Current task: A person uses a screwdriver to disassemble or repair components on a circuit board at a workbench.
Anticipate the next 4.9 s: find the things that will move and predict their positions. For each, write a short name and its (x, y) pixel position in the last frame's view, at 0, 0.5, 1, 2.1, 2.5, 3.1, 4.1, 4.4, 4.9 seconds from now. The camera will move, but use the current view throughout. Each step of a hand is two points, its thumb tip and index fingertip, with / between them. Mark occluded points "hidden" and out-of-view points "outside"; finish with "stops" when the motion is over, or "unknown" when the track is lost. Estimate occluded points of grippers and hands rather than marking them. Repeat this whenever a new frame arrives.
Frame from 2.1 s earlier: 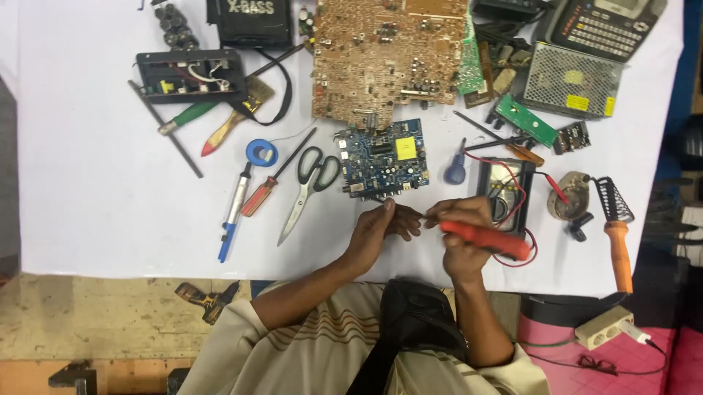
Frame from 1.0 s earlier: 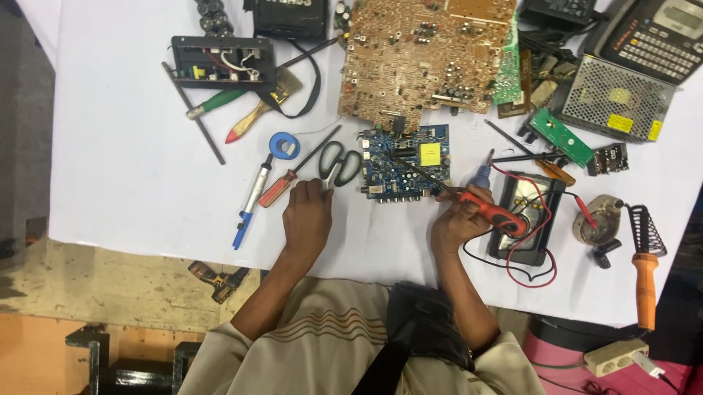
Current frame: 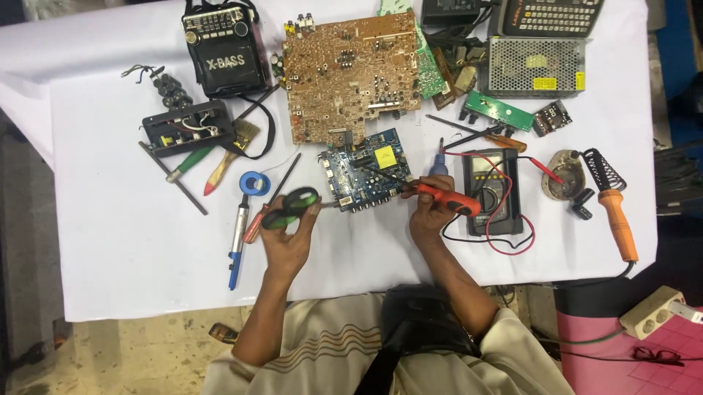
large red-handled screwdriver: (426, 191) (413, 187) (394, 160) (400, 152) (399, 161) (401, 171) (405, 169) (405, 170) (399, 177)
black and green scissors: (302, 207) (309, 181) (304, 192) (316, 189) (305, 189) (283, 224) (288, 189) stops
blue and silver desoldering pump: (238, 241) (238, 241) (238, 241) (238, 241) (238, 241) (238, 241) (225, 242) (221, 243) (315, 192)
left hand: (317, 202)/(314, 203) (321, 176)/(322, 175) (323, 181)/(328, 174) (334, 186)/(336, 183) (330, 178)/(333, 174) (294, 214)/(302, 202) (223, 263)/(211, 256) (227, 252)/(212, 249) (310, 205)/(307, 193)
right hand: (422, 196)/(417, 179) (403, 192)/(402, 176) (389, 168)/(381, 138) (398, 154)/(444, 128) (399, 162)/(445, 139) (398, 173)/(455, 157) (408, 168)/(469, 148) (404, 172)/(466, 149) (387, 183)/(448, 169)

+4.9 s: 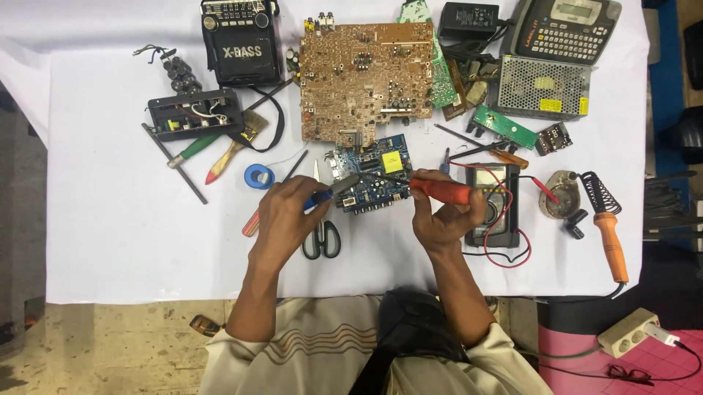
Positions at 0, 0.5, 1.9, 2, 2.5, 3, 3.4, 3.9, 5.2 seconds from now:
large red-handled screwdriver: (423, 187) (410, 178) (409, 162) (413, 163) (421, 166) (414, 165) (414, 168) stops
blue and silver desoldering pump: (333, 190) (343, 171) (348, 180) (349, 177) (350, 183) stops
left hand: (328, 202)/(327, 190) (351, 174)/(346, 161) (355, 180)/(351, 167) (357, 179)/(353, 165) (362, 184)/(357, 172) (362, 187)/(360, 175) (362, 183)/(357, 172) stops
right hand: (409, 190)/(475, 184) (398, 184)/(448, 173) (402, 165)/(431, 141) (408, 167)/(439, 144) (419, 169)/(449, 145) (409, 169)/(437, 143) (411, 172)/(438, 147) (404, 175)/(431, 149) (407, 174)/(440, 143)

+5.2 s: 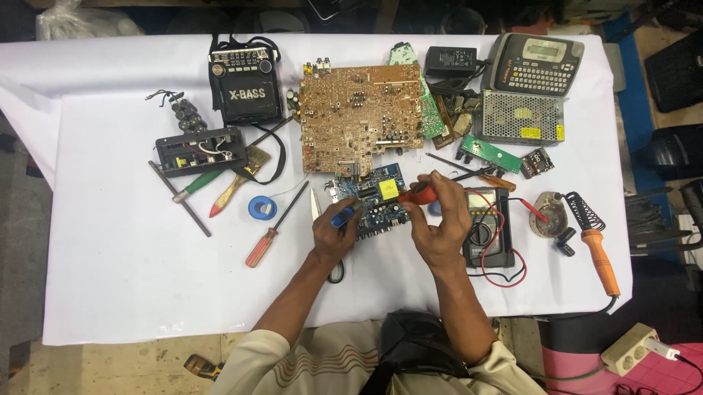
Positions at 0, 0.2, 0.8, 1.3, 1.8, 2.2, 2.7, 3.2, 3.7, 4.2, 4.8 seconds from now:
right hand: (406, 200)/(435, 171) (409, 197)/(440, 169) (414, 197)/(449, 169) (405, 196)/(425, 168) (402, 195)/(421, 170) (411, 194)/(429, 173) (409, 193)/(432, 172) (416, 195)/(434, 176) (413, 194)/(431, 176) (417, 192)/(435, 175) (414, 189)/(433, 171)

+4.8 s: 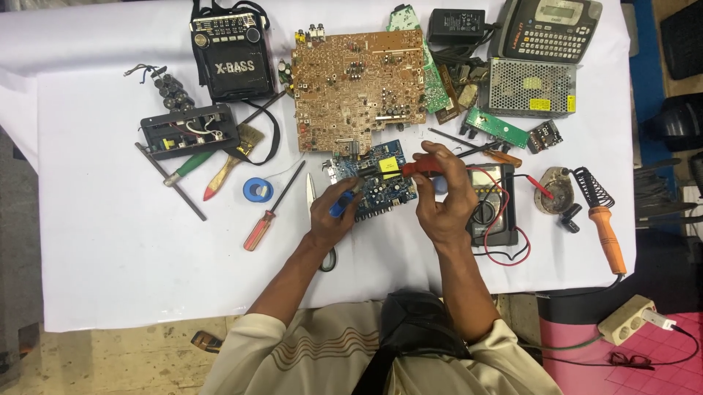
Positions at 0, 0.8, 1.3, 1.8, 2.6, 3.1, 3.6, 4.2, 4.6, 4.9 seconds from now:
large red-handled screwdriver: (413, 169) (424, 174) (429, 174) (435, 178) (434, 183) (415, 179) (411, 177) (411, 180) (402, 181) (402, 182)
right hand: (418, 170)/(438, 150) (432, 175)/(456, 154) (440, 177)/(462, 152) (443, 181)/(468, 155) (443, 186)/(465, 165) (418, 182)/(438, 166) (416, 182)/(435, 167) (416, 183)/(433, 168) (405, 186)/(422, 171) (407, 187)/(425, 171)

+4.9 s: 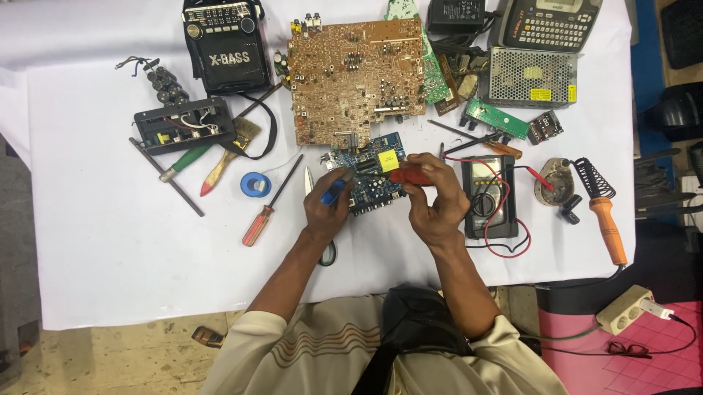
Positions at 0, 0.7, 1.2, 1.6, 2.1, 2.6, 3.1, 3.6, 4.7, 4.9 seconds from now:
large red-handled screwdriver: (402, 176) (411, 163) (417, 161) (417, 161) (423, 170) (420, 175) (419, 178) (414, 180) (401, 179) (403, 178)
right hand: (407, 180)/(426, 165) (421, 167)/(442, 152) (426, 167)/(447, 152) (424, 166)/(445, 153) (435, 176)/(461, 161) (425, 181)/(448, 168) (427, 184)/(448, 170) (421, 186)/(442, 170) (407, 186)/(421, 170) (411, 185)/(424, 169)

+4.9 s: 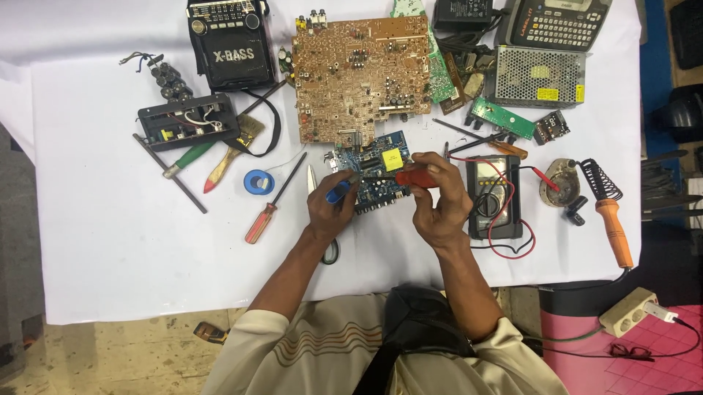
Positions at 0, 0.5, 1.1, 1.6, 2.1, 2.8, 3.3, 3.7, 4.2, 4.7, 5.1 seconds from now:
large red-handled screwdriver: (408, 178) (409, 180) (411, 177) (415, 171) (412, 172) (421, 173) (406, 175) (407, 169) (412, 163) (410, 167) (420, 166)
right hand: (416, 185)/(429, 169) (416, 187)/(429, 168) (418, 183)/(433, 167) (419, 175)/(448, 159) (414, 174)/(433, 161) (423, 175)/(455, 154) (408, 180)/(433, 159) (413, 173)/(441, 151) (420, 169)/(446, 150) (416, 176)/(441, 161) (430, 172)/(455, 157)

